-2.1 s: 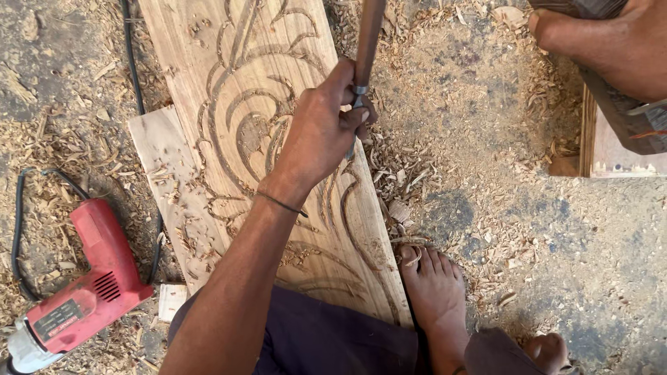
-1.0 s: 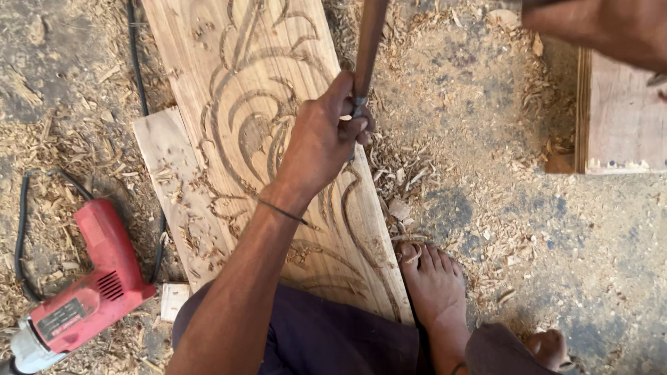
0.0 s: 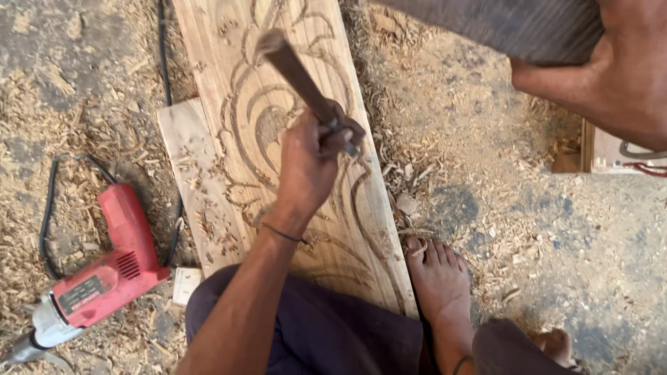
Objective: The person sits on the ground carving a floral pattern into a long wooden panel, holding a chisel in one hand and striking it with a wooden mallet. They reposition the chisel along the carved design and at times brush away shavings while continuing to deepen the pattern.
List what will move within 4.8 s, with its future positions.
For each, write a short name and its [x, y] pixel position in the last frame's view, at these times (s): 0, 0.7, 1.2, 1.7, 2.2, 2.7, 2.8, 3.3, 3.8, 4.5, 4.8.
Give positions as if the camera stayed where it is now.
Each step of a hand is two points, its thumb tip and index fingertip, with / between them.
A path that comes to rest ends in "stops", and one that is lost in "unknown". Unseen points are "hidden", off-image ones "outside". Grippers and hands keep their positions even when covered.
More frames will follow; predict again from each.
wood-handled chisel: [318, 104] [333, 104] [344, 116] [277, 104] [456, 56] [452, 187] [451, 188] [437, 196] [434, 197] [443, 178] [444, 185]
dark wooden block mallet: [532, 26] [549, 30] [471, 40] [490, 84] [513, 203] [520, 212] [527, 214] [570, 246] [529, 245] [586, 231] [579, 239]
left hand: [335, 129]/[341, 122] [353, 131]/[350, 117] [356, 138]/[355, 129] [305, 129]/[311, 123] [481, 84]/[481, 63] [467, 204]/[461, 184] [461, 203]/[457, 186] [463, 196]/[450, 191] [452, 195]/[447, 191] [466, 172]/[457, 173] [465, 186]/[463, 176]
right hand: [418, 262]/[417, 240] [416, 260]/[419, 241] [418, 260]/[419, 238] [444, 193]/[451, 145] [487, 212]/[519, 163] [521, 219]/[513, 214] [530, 224]/[519, 219] [544, 272]/[542, 248] [517, 273]/[512, 249] [562, 251]/[556, 225] [545, 255]/[546, 228]

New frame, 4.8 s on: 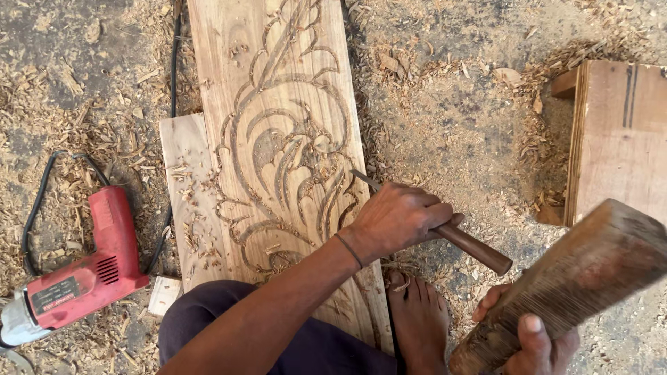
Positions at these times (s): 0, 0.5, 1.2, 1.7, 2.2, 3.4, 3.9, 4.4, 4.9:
wood-handled chisel: [432, 223] [435, 218] [431, 210] [436, 200] [436, 180] [441, 174] [437, 167] [438, 158] [335, 56]
dark wooden block mallet: [558, 294] [527, 290] [518, 285] [528, 271] [575, 254] [545, 245] [557, 238] [552, 231] [504, 268]
left hand: [452, 227]/[452, 217] [450, 223]/[452, 213] [450, 208]/[448, 204] [450, 193]/[446, 192] [462, 175]/[447, 174] [447, 166]/[450, 163] [444, 160]/[445, 160] [452, 161]/[445, 155] [346, 50]/[346, 39]
right hand: [524, 306]/[528, 278] [512, 304]/[509, 282] [513, 298]/[506, 279] [520, 281]/[511, 266] [568, 272]/[544, 258] [547, 242]/[524, 244] [561, 230]/[537, 229] [554, 227]/[532, 231] [478, 258]/[501, 252]

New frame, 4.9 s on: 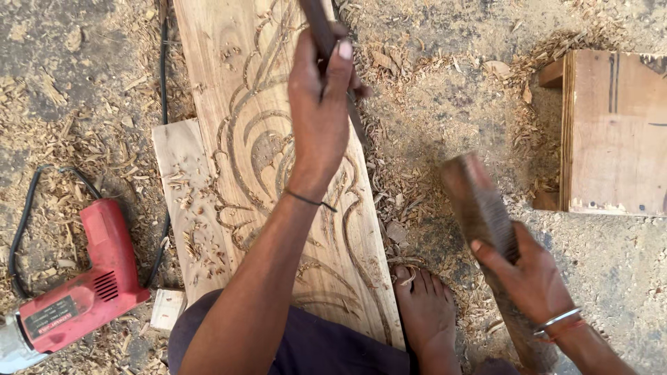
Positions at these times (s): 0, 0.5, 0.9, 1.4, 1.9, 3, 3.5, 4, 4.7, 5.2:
wood-handled chisel: [331, 54] [310, 77] [319, 88] [332, 137] [332, 143] [298, 142] [336, 154] [269, 140] [109, 358] hidden
dark wooden block mallet: [502, 255] [500, 256] [505, 253] [448, 80] [416, 59] [543, 133] [518, 126] [547, 121] hidden outside
left hand: [343, 48]/[341, 37] [324, 71]/[314, 54] [330, 90]/[318, 66] [342, 134]/[320, 116] [344, 141]/[336, 135] [311, 134]/[304, 128] [354, 153]/[346, 158] [281, 130]/[269, 120] [87, 349]/[125, 342] [311, 356]/[298, 350]
right hand: [478, 247]/[499, 240] [470, 248]/[501, 229] [479, 251]/[501, 229] [396, 287]/[396, 268] [399, 289]/[393, 267] [502, 170]/[541, 65] [464, 159]/[415, 95] [516, 170]/[573, 32] unknown

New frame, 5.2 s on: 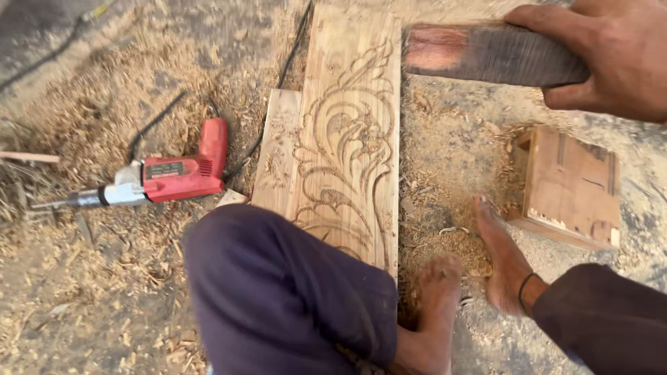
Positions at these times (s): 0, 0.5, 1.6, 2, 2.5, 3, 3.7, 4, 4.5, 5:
wood-handled chisel: hidden hidden [258, 340] [229, 326] [316, 307] [334, 197] [355, 193] [350, 195] [336, 192] [328, 183]
dark wooden block mallet: [537, 57] [426, 94] [367, 73] [339, 76] [297, 109] [308, 81] [300, 235] [291, 231] [266, 206] [242, 174]
left hand: [311, 301]/[300, 295] [268, 297]/[249, 294] [270, 338]/[246, 327] [245, 331]/[228, 324] [319, 285]/[313, 284] [337, 187]/[332, 188] [357, 182]/[354, 184] [353, 181]/[351, 186] [341, 176]/[337, 180] [337, 169]/[330, 173]
right hand: [551, 90]/[520, 17] [440, 111]/[413, 77] [371, 87]/[364, 60] [342, 91]/[329, 70] [299, 123]/[282, 111] [304, 99]/[282, 89] [414, 158]/[415, 149] [411, 158]/[411, 147] [414, 160]/[413, 152] [413, 163]/[416, 154]

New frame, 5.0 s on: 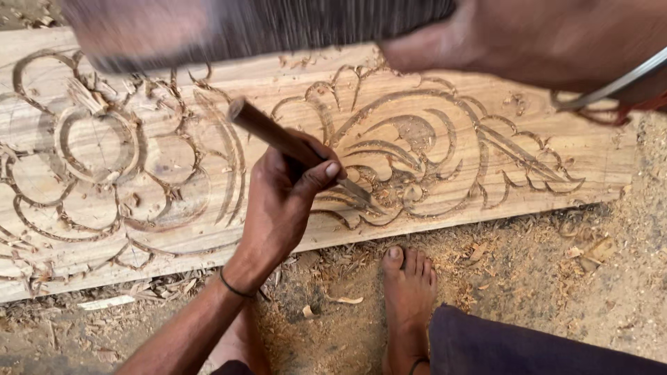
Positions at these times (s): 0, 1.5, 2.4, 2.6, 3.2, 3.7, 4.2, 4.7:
wood-handled chisel: [307, 156] [143, 149] hidden hidden [199, 79] [581, 260] outside outside
dark wooden block mallet: [333, 21] [436, 84] [431, 132] stops
left hand: [334, 166]/[326, 156] [158, 144]/[144, 130] unknown
right hand: [392, 253]/[409, 250] [414, 111]/[430, 59] unknown

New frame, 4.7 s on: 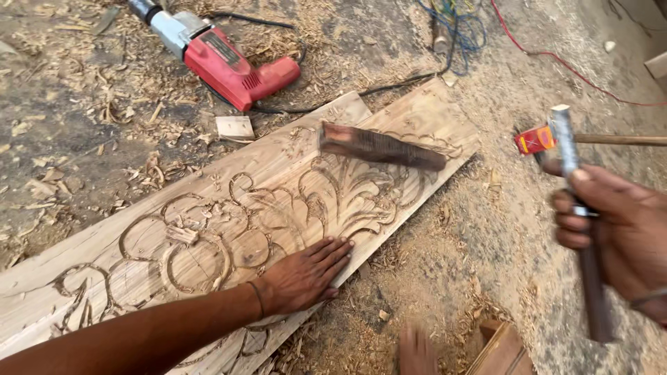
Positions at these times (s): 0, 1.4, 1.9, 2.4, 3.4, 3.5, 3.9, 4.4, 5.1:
wood-handled chisel: [583, 221] [459, 239] [421, 257] [322, 343] [325, 342] [323, 345] [325, 337] [330, 329] [334, 329]
left hand: [338, 294]/[346, 254] [324, 258]/[327, 254] [336, 308]/[334, 306] [318, 302]/[330, 305] [316, 301]/[330, 299] [316, 301]/[329, 299] [317, 296]/[330, 294] [321, 291]/[332, 295] [321, 297]/[332, 298]
right hand: [573, 172]/[541, 166] [447, 231]/[437, 233] [417, 256]/[403, 245] [322, 341]/[311, 328] [325, 335]/[313, 333] [324, 336]/[312, 331] [325, 332]/[312, 319] [332, 323]/[320, 318] [333, 325]/[323, 323]

